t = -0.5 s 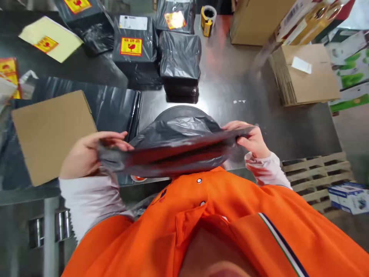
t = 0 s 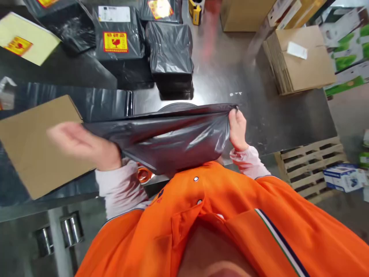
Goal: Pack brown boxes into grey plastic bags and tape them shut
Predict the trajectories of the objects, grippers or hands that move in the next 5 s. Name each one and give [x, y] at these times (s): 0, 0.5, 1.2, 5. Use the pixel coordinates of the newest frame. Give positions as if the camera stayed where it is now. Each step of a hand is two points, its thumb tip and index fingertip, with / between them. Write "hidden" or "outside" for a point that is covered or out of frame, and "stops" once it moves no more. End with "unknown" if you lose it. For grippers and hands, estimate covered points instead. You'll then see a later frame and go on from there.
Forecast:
grey plastic bag: [170, 141] [184, 138] [183, 138] [191, 132]
left hand: [84, 127]/[92, 132] [139, 109]/[129, 92] [192, 117]/[179, 119] [165, 157]/[165, 140]
right hand: [231, 112]/[225, 117] [237, 111]/[245, 99] [180, 158]/[165, 148] unknown

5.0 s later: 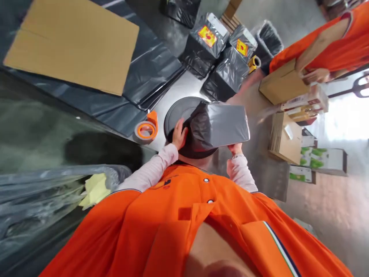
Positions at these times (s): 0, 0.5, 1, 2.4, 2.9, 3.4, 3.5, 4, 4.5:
grey plastic bag: [218, 126] [217, 130] [211, 134] [205, 138] [202, 135] [205, 137] [206, 135] [210, 140] [210, 140]
orange tape dispenser: [147, 129] [147, 129] [147, 129] [147, 129] [147, 129] [142, 78] [184, 81] [217, 115] [216, 117]
left hand: [189, 129]/[188, 120] [222, 110]/[211, 109] [213, 130]/[211, 119] [184, 126]/[177, 129] unknown

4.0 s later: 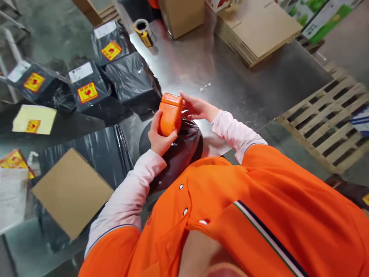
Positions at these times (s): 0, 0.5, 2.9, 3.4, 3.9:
grey plastic bag: [176, 154] [176, 154] [156, 145] [158, 150] [156, 153]
orange tape dispenser: [170, 115] [169, 118] [186, 170] [145, 129] [173, 175]
left hand: [176, 129]/[158, 111] [176, 130]/[164, 110] [161, 190]/[160, 177] [131, 145]/[135, 142] [156, 197]/[157, 185]
right hand: [172, 93]/[179, 107] [181, 100]/[187, 102] [168, 143]/[172, 113] [176, 164]/[159, 158] [171, 162]/[158, 153]

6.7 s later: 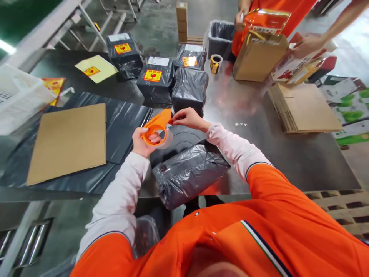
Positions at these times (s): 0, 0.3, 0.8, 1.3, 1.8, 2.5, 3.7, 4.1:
grey plastic bag: [190, 172] [190, 172] [184, 175] [168, 167] [156, 167] [161, 143] [166, 138] [179, 155]
orange tape dispenser: [157, 129] [173, 134] [148, 173] [112, 232] [164, 207] [199, 180] [128, 130] [126, 145]
round black turntable: [186, 150] [186, 150] [186, 150] [190, 148] [188, 152] [181, 157] [191, 153] [191, 153]
left hand: [146, 130]/[157, 123] [167, 132]/[179, 129] unknown
right hand: [171, 124]/[172, 123] [204, 131]/[206, 129] [220, 188]/[204, 168] [174, 193]/[173, 171] [186, 198]/[159, 192] [142, 174]/[132, 153] unknown

